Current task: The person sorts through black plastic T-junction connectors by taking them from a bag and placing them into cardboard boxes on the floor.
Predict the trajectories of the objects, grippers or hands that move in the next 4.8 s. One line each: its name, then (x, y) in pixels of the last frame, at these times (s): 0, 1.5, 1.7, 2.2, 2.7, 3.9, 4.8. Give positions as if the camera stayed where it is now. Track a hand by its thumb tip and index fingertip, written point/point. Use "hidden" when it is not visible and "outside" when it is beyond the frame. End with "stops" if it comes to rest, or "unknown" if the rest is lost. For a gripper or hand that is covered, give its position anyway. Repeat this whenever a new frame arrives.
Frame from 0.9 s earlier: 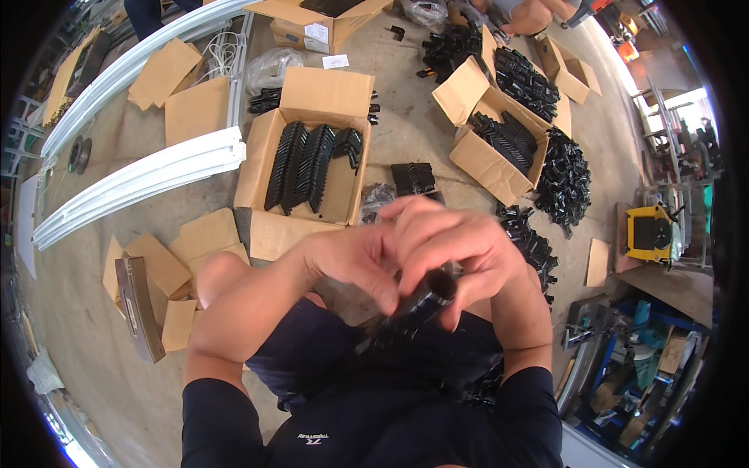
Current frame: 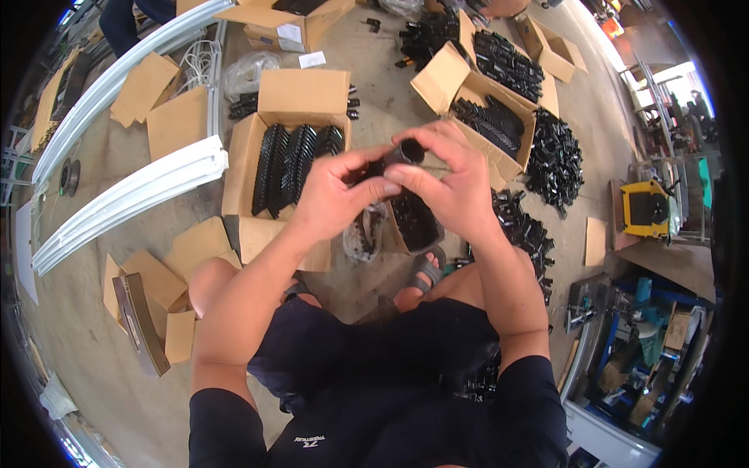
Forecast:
black plastic T-junction connector: (384, 164) (342, 175) (348, 178) (356, 178) (357, 176) (356, 167) (357, 173)
left hand: (392, 186)/(393, 154) (357, 182)/(349, 159) (358, 190)/(351, 166) (361, 194)/(351, 172) (355, 191)/(349, 172) (359, 176)/(351, 157) (359, 174)/(354, 159)
right hand: (395, 173)/(404, 144) (397, 193)/(390, 190) (405, 171)/(401, 160) (373, 181)/(370, 171) (372, 188)/(361, 172) (373, 166)/(368, 142) (376, 164)/(372, 152)

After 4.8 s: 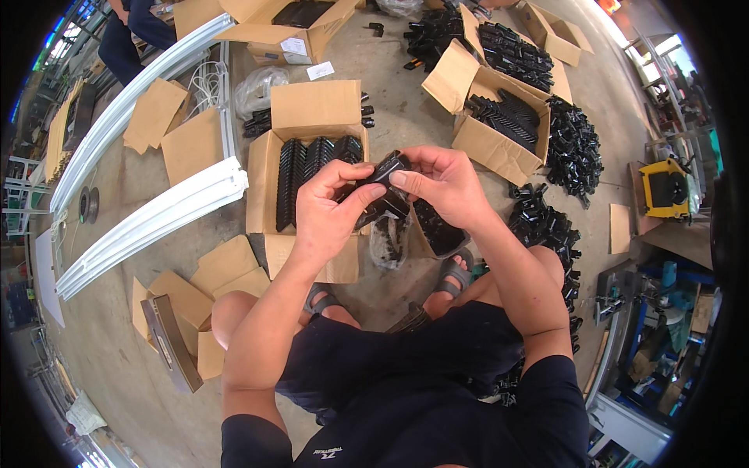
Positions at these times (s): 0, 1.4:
black plastic T-junction connector: (377, 187) (309, 151)
left hand: (380, 188)/(373, 173) (297, 144)/(293, 139)
right hand: (395, 177)/(389, 164) (385, 239)/(386, 236)

